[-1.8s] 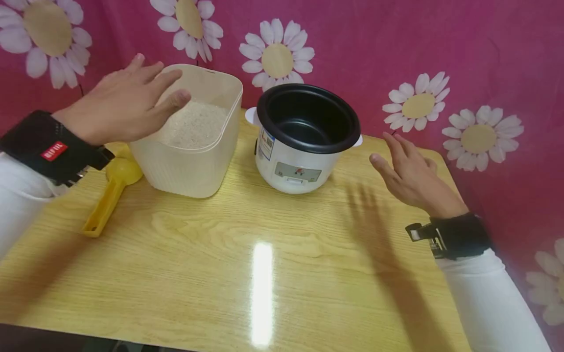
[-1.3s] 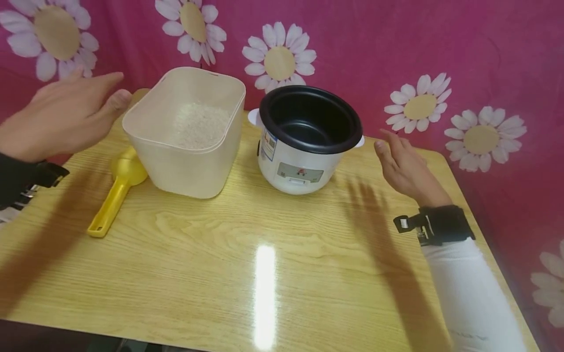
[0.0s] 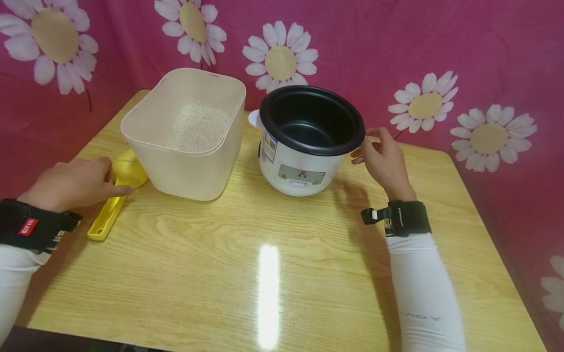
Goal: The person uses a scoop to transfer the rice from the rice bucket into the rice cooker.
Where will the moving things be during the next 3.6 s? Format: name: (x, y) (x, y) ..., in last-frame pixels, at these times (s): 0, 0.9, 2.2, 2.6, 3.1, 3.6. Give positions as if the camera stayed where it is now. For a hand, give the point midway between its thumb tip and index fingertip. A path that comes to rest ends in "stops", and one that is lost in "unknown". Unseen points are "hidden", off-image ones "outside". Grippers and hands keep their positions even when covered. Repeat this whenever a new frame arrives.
yellow plastic scoop: (122, 188) (125, 181) (113, 74) (124, 64) (156, 87) (169, 106)
left hand: (130, 189) (143, 187) (121, 101) (120, 93) (148, 109) (156, 123)

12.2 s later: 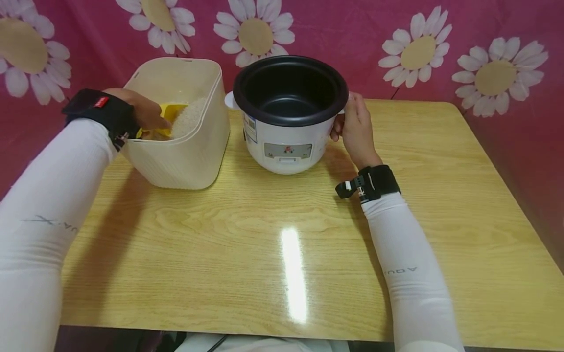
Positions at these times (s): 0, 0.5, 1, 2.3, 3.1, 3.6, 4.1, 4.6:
left hand: (169, 126) (168, 124) (169, 126) (168, 128) (170, 132) (176, 126) (180, 118) (184, 117)

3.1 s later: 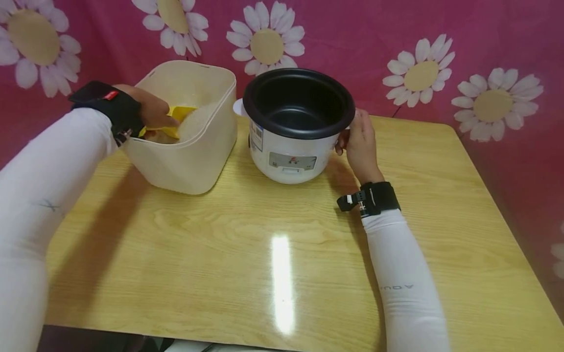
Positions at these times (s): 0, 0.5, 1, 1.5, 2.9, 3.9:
yellow plastic scoop: (178, 119) (182, 121) (185, 114) (189, 115) (173, 92) (199, 69)
left hand: (178, 132) (184, 127) (189, 119) (193, 118) (169, 100) (201, 78)

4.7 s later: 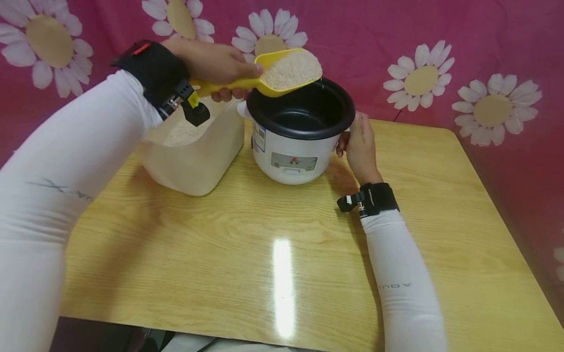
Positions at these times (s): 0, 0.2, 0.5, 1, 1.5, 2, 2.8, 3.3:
yellow plastic scoop: (264, 76) (269, 86) (272, 89) (272, 90) (275, 85) (279, 81) (277, 80) (251, 62)
left hand: (264, 87) (266, 96) (268, 102) (264, 104) (266, 100) (268, 95) (265, 89) (236, 76)

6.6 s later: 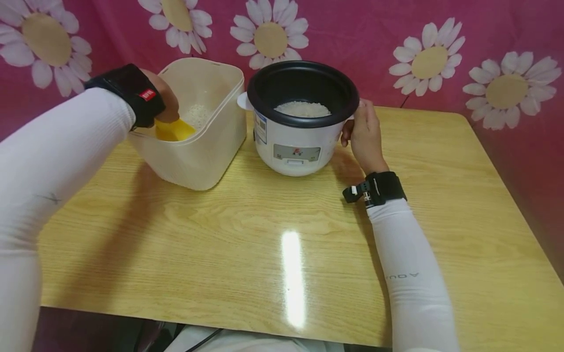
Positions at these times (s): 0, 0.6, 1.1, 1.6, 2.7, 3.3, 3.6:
yellow plastic scoop: (170, 126) (176, 125) (181, 122) (186, 120) (190, 119) (193, 113) (193, 110)

